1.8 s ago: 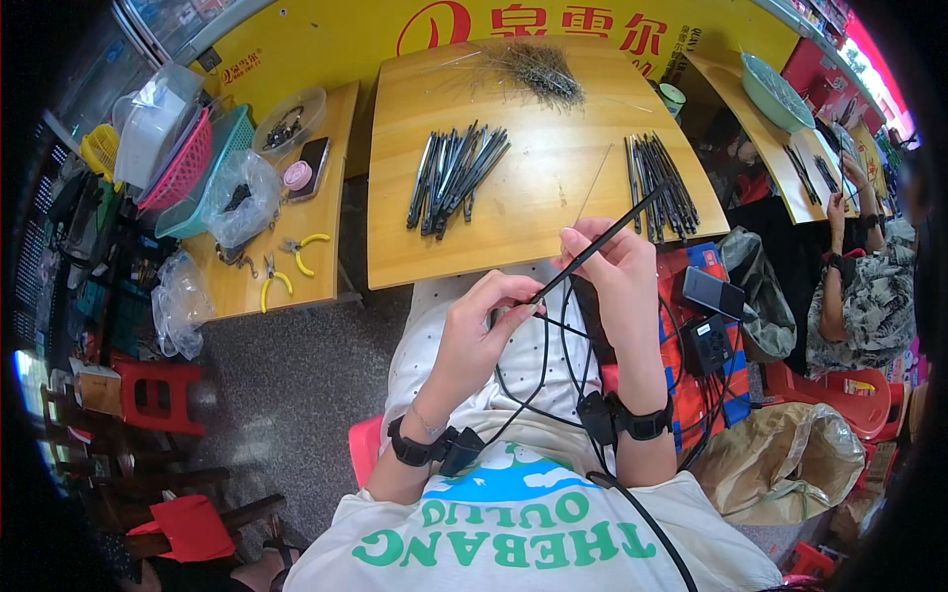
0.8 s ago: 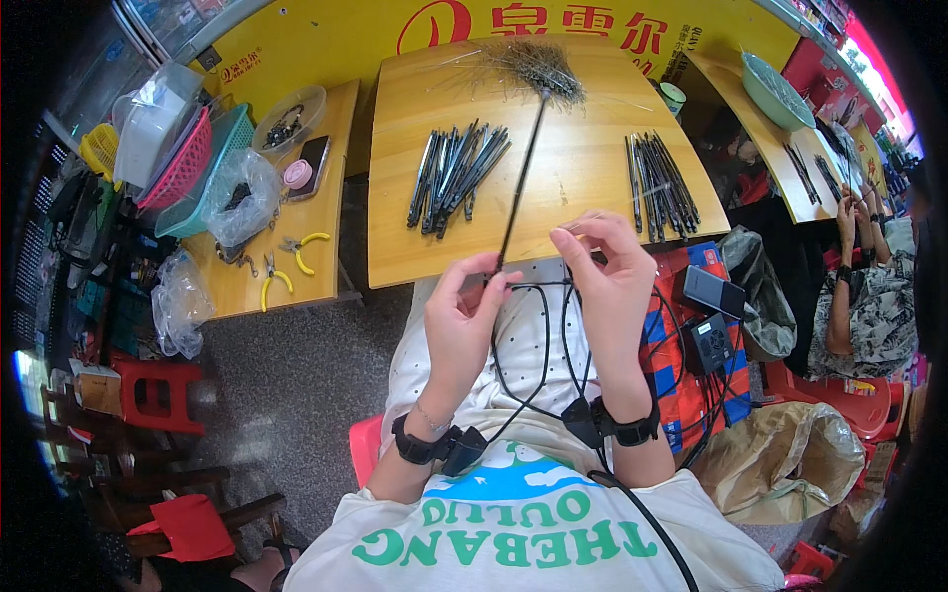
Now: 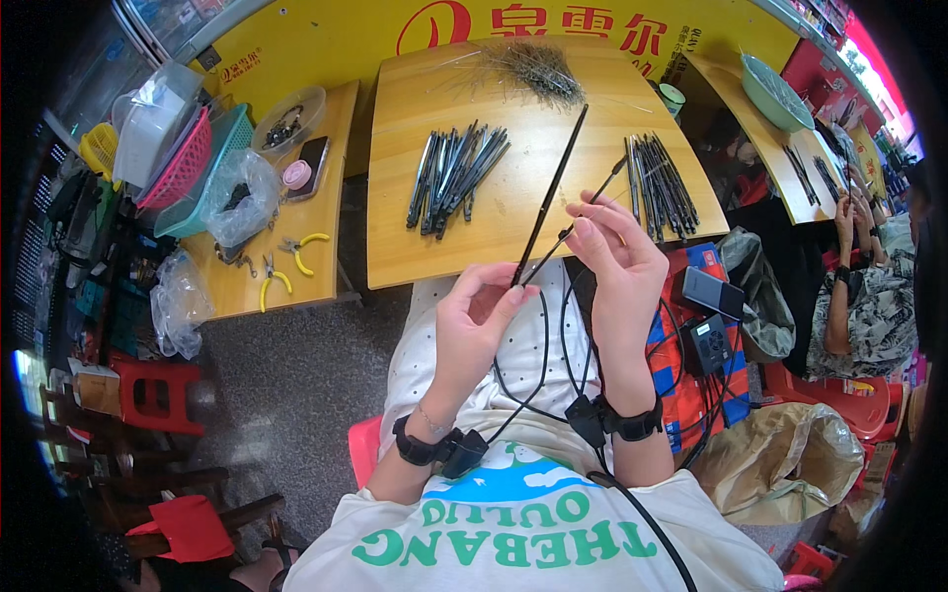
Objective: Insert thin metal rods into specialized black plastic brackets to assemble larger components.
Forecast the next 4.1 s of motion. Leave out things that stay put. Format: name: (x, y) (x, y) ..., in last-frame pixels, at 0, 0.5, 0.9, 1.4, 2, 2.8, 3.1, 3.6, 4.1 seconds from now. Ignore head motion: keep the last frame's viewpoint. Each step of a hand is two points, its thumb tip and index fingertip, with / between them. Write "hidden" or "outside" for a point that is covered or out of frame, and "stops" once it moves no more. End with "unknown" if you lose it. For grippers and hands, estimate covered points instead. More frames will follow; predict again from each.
black hinged bracket: (548, 203) (529, 221) (533, 225) (528, 244) (532, 230) (688, 172) hidden hidden hidden
thin metal rod: (615, 201) (572, 212) (565, 224) (565, 232) hidden hidden hidden hidden hidden
left hand: (517, 290)/(513, 271) (514, 288)/(521, 277) (508, 283)/(513, 277) (506, 289)/(507, 282) (517, 283)/(515, 261) (465, 261)/(457, 238) (465, 217)/(461, 201) (475, 221)/(461, 220) (461, 211)/(452, 215)
right hand: (582, 223)/(583, 208) (546, 250)/(546, 232) (537, 253)/(552, 222) (534, 257)/(545, 238) (518, 256)/(523, 234) (692, 178)/(695, 178) (684, 171)/(694, 174) (629, 126)/(638, 113) (624, 93)/(625, 93)

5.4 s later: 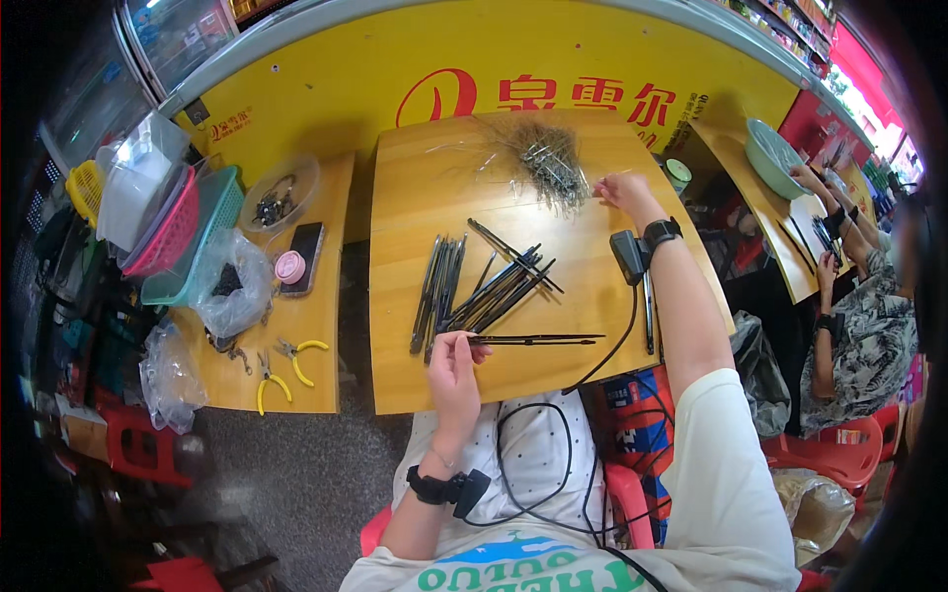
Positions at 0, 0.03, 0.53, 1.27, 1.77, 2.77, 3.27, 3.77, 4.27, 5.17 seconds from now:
right hand: (602, 174)/(600, 177) (602, 173)/(600, 177) (606, 157)/(603, 160) (603, 167)/(601, 171) (609, 154)/(608, 154) (617, 162)/(618, 162) (614, 171)/(614, 174) (598, 177)/(595, 176) (588, 174)/(587, 173) (580, 171)/(585, 164)

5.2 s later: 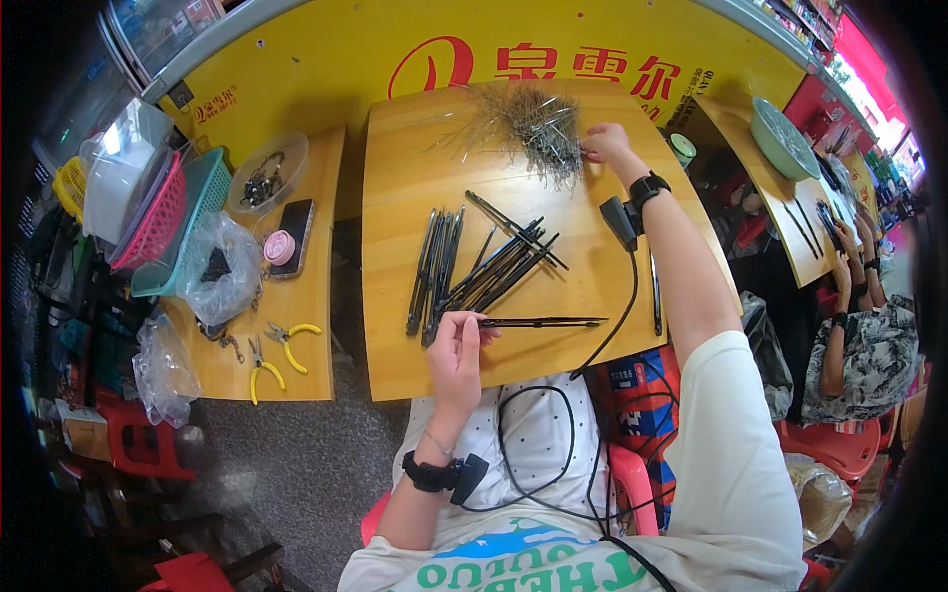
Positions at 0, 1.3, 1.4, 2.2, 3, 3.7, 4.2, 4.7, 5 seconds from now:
black hinged bracket: (535, 323) (532, 322) (531, 321) (533, 322) (533, 321) (525, 297) (480, 317) (515, 355) (533, 377)
thin metal rod: hidden hidden hidden hidden hidden hidden (603, 385) (691, 367) (652, 402)
left hand: (471, 320)/(483, 321) (470, 320)/(482, 320) (470, 320)/(482, 320) (469, 320)/(481, 323) (467, 321)/(479, 322) (447, 314)/(465, 308) (482, 397)/(487, 372) (540, 452)/(528, 427) (542, 440)/(529, 420)
right hand: (580, 143)/(584, 136) (521, 201)/(515, 196) (519, 200)/(513, 196) (523, 196)/(517, 188) (504, 211)/(502, 207) (726, 163)/(714, 133) (637, 426)/(625, 404) (629, 422)/(618, 399) (583, 457)/(585, 444)

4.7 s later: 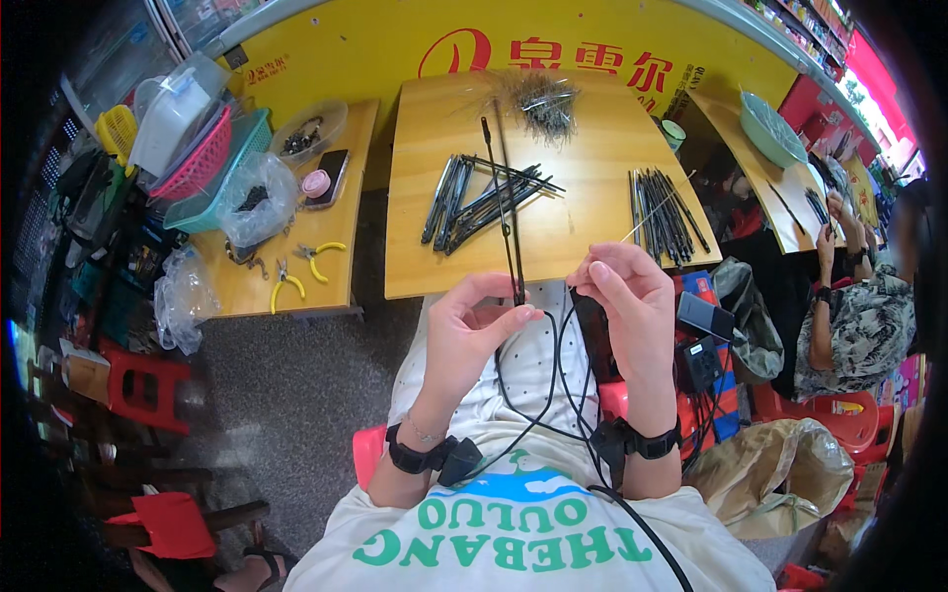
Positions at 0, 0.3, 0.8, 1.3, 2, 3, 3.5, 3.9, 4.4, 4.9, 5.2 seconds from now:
black hinged bracket: (508, 219) (521, 234) (504, 283) (530, 266) (572, 237) (611, 245) (620, 256) (631, 297) (447, 213) (496, 215) (552, 221)
thin metal rod: (644, 221) (614, 242) (617, 266) (651, 276) (707, 295) (594, 234) (598, 232) (581, 240) (603, 295) (617, 261) (621, 235)
left hand: (527, 312)/(517, 288) (530, 313)/(519, 292) (520, 299)/(506, 284) (536, 346)/(536, 329) (544, 347)/(550, 319) (550, 343)/(550, 310) (547, 339)/(547, 309) (552, 345)/(549, 314) (508, 305)/(483, 279) (524, 311)/(495, 277) (537, 324)/(511, 280)
right hand: (599, 267)/(589, 252) (561, 295)/(562, 280) (549, 337)/(551, 326) (500, 401)/(503, 395) (633, 319)/(648, 302) (580, 289)/(570, 271) (579, 287)/(569, 267) (575, 292)/(565, 272) (560, 301)/(562, 295) (570, 287)/(578, 270) (578, 281)/(588, 250)

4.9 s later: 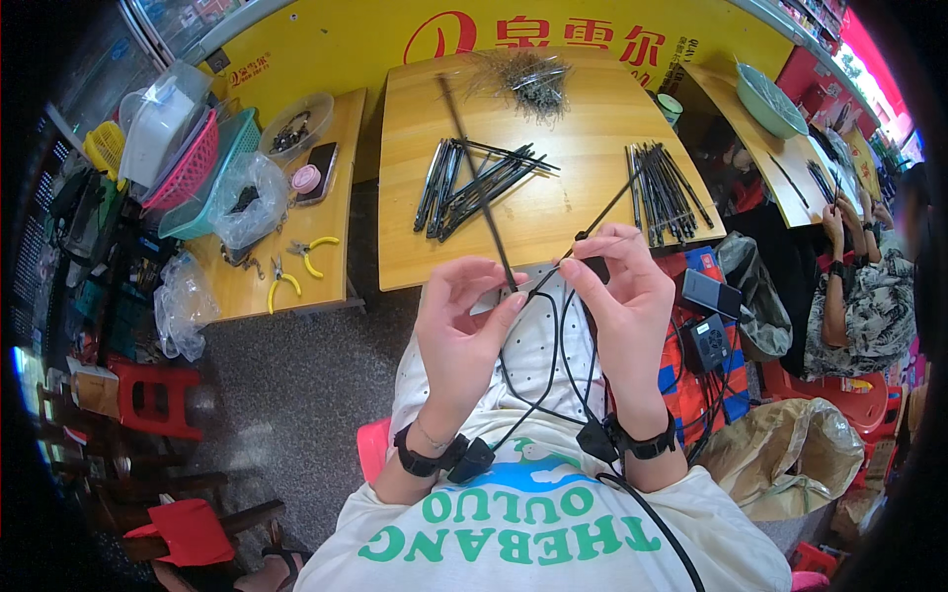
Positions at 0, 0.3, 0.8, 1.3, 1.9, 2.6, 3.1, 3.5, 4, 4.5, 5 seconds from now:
black hinged bracket: (483, 198) (543, 202) (564, 206) (569, 215) (578, 240) (565, 223) (685, 148) (687, 192) hidden hidden hidden
thin metal rod: (615, 241) (619, 213) (613, 216) (607, 219) (599, 233) hidden hidden hidden hidden hidden hidden
bunch of black brackets with rods: (664, 192) (664, 192) (664, 192) (664, 192) (664, 192) (664, 192) (664, 192) (664, 192) (655, 187) (653, 177) (660, 173)
left hand: (519, 298)/(486, 264) (534, 311)/(504, 266) (538, 313)/(513, 264) (538, 313)/(534, 283) (538, 315)/(536, 291) (538, 310)/(536, 282) (526, 295)/(520, 258) (520, 293)/(518, 265) (516, 290)/(514, 266) (504, 279)/(502, 257) (475, 267)/(473, 252)
right hand: (566, 271)/(573, 252) (575, 264)/(584, 231) (574, 263)/(590, 227) (583, 250)/(588, 222) (582, 254)/(587, 243) (547, 260)/(549, 255) (684, 161)/(689, 158) (666, 187)/(678, 183) (630, 185)/(679, 174) (630, 169)/(659, 151) (545, 154)/(550, 148)

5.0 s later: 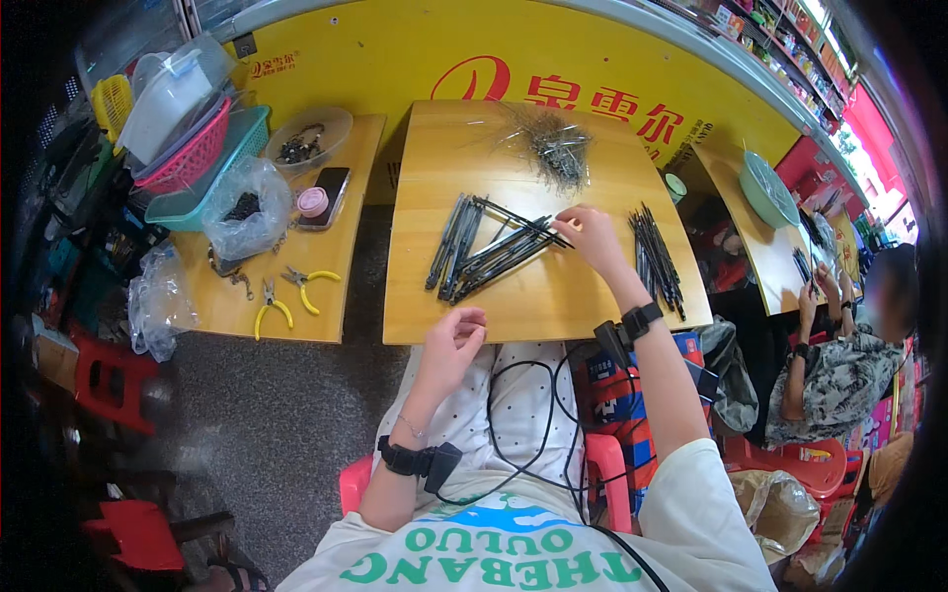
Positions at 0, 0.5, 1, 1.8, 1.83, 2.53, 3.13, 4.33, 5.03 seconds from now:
black hinged bracket: (521, 221) (522, 191) (505, 194) (446, 257) (448, 255) (440, 255) (434, 259) (543, 306) (593, 317)
thin metal rod: hidden hidden hidden hidden hidden hidden hidden (673, 347) (616, 321)
left hand: (481, 331)/(479, 316) (480, 329)/(480, 314) (431, 302)/(468, 296) (443, 306)/(445, 290) (443, 309)/(445, 294) (432, 308)/(433, 293) (431, 302)/(430, 287) (528, 376)/(533, 335) (545, 389)/(543, 351)
right hand: (561, 227)/(566, 220) (561, 206)/(563, 204) (559, 215)/(560, 209) (574, 156)/(574, 153) (573, 153)/(573, 149) (548, 146)/(543, 143) (609, 93)/(605, 89) (625, 359)/(623, 343) (588, 351)/(592, 346)

